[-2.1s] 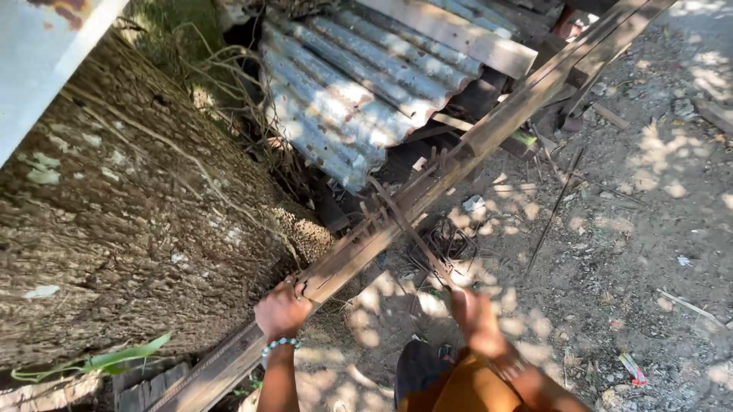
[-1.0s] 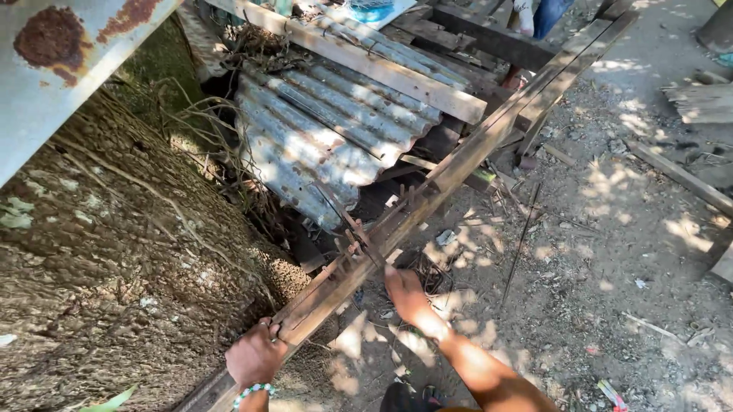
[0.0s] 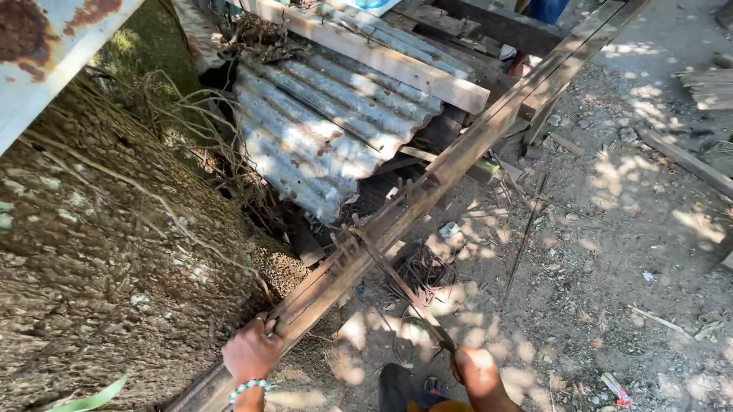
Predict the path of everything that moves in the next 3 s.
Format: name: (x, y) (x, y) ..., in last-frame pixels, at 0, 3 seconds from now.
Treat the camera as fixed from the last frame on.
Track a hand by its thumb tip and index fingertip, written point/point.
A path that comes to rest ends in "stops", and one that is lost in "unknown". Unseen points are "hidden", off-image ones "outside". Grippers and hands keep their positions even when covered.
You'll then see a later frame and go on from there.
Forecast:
rusty hacksaw: (401, 286) (374, 254)
right hand: (458, 352)/(464, 380) (408, 310)/(416, 321)

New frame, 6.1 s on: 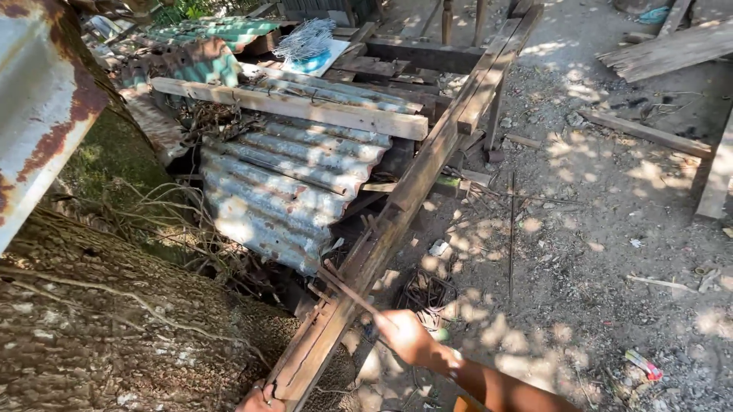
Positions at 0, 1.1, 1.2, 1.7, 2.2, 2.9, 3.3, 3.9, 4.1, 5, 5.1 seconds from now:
rusty hacksaw: (353, 295) (370, 309) (380, 312) (311, 265) (379, 316) (320, 266) (381, 318) (326, 271) (363, 303) (347, 291) (366, 303)
left hand: (268, 378)/(265, 380) (268, 377)/(266, 386) (267, 377)/(266, 387) (269, 380)/(261, 406) (263, 384)/(260, 408) (272, 380)/(261, 410) (268, 382)/(263, 407) (265, 394)/(262, 407) (268, 387)/(265, 402) (266, 397)/outside (266, 397)/outside
right hand: (378, 317)/(395, 335) (417, 351)/(431, 371) (436, 359)/(444, 377) (349, 290)/(366, 310) (441, 367)/(452, 381) (358, 299)/(373, 318) (445, 369)/(444, 371) (365, 302)/(378, 322) (412, 346)/(426, 363) (392, 330)/(406, 347) (417, 347)/(430, 369)

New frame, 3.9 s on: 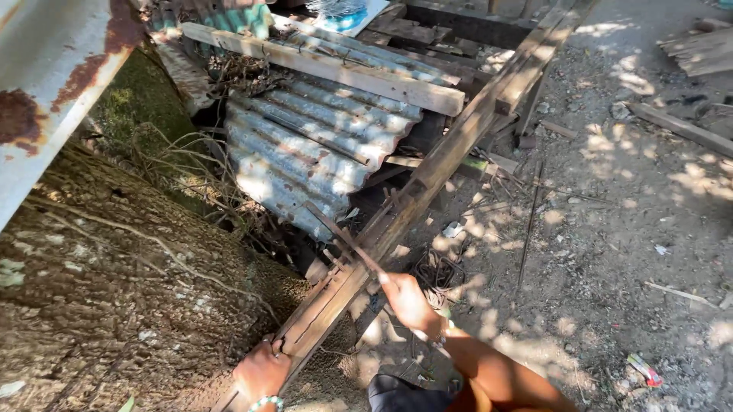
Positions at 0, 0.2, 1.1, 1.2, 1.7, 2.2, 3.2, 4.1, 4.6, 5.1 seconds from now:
rusty hacksaw: (346, 239) (379, 276) (365, 262) (382, 276) (328, 229) (381, 278) (383, 281) (392, 279) (328, 230) (395, 282)
right hand: (382, 275)/(392, 297) (424, 324)/(436, 342) (406, 307)/(418, 324) (429, 326)/(440, 348) (369, 263)/(380, 283) (431, 328)/(440, 342) (430, 331)/(441, 349) (443, 341)/(453, 355) (371, 262)/(381, 289) (450, 331)/(460, 361)

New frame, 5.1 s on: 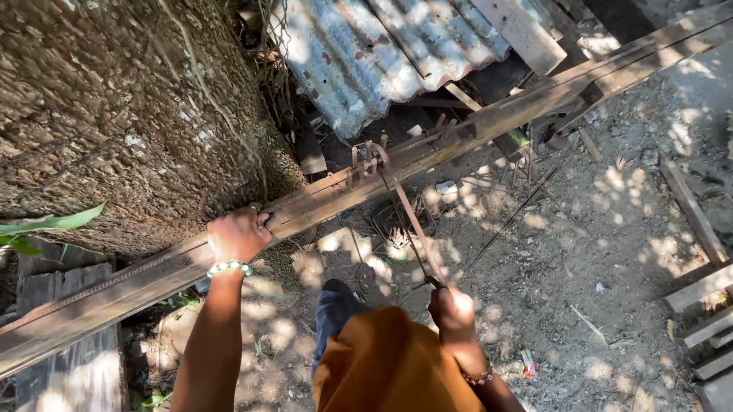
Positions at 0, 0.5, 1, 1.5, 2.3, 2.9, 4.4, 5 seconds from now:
rusty hacksaw: (410, 215) (373, 136) (404, 213) (383, 159) (374, 133) (381, 152) (405, 229) (385, 170)
right hand: (441, 284)/(436, 311) (395, 186)/(387, 206) (439, 290)/(430, 311) (407, 218)/(401, 242) (397, 192)/(390, 214) (403, 217)/(398, 234) (439, 303)/(433, 329) (407, 232)/(403, 259)

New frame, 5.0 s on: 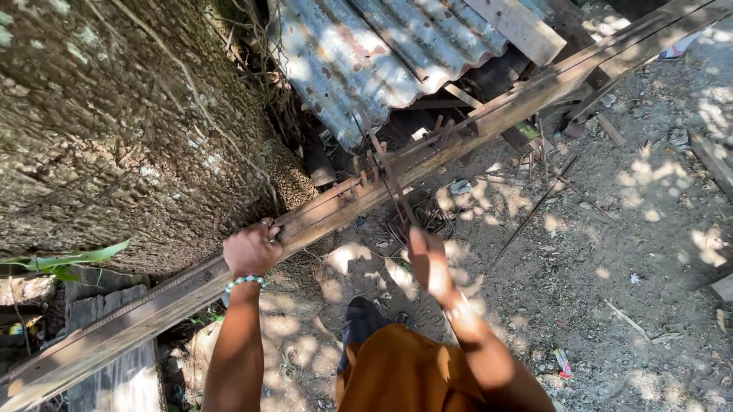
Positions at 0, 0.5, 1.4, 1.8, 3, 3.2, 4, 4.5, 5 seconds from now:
rusty hacksaw: (388, 172) (383, 160) (375, 152) (386, 172) (404, 222) (390, 194) (399, 199) (382, 166) (394, 184)
right hand: (415, 231)/(413, 258) (409, 216)/(399, 243) (405, 211)/(401, 231) (417, 231)/(413, 254) (439, 298)/(439, 317) (407, 262)/(418, 281) (430, 268)/(430, 284) (410, 226)/(406, 250) (426, 242)/(410, 242)

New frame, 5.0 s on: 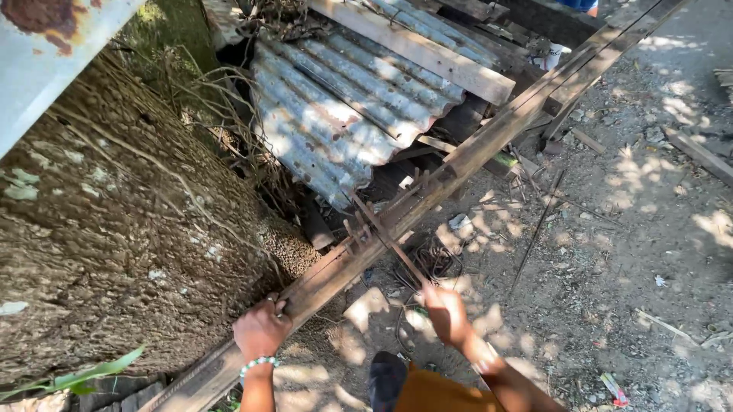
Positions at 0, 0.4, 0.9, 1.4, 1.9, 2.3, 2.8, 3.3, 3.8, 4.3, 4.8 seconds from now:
rusty hacksaw: (388, 239) (371, 231) (390, 246) (378, 230) (376, 226) (360, 211) (372, 226) (381, 233) (363, 207) (395, 255) (354, 198)
left hand: (279, 308)/(276, 323) (281, 305)/(274, 317) (288, 304)/(276, 309) (286, 301)/(276, 321) (284, 301)/(276, 315) (283, 304)/(276, 317) (287, 301)/(276, 316) (290, 303)/(273, 317) (276, 304)/(274, 301) (287, 300)/(275, 300) (289, 298)/(271, 315)
right hand: (429, 290)/(415, 292) (396, 269)/(410, 289) (432, 302)/(440, 324) (410, 281)/(418, 303) (411, 271)/(421, 300) (394, 258)/(407, 280) (406, 277)/(415, 299) (418, 290)/(432, 310) (397, 251)/(403, 275) (440, 326)/(434, 318) (384, 241)/(401, 263)

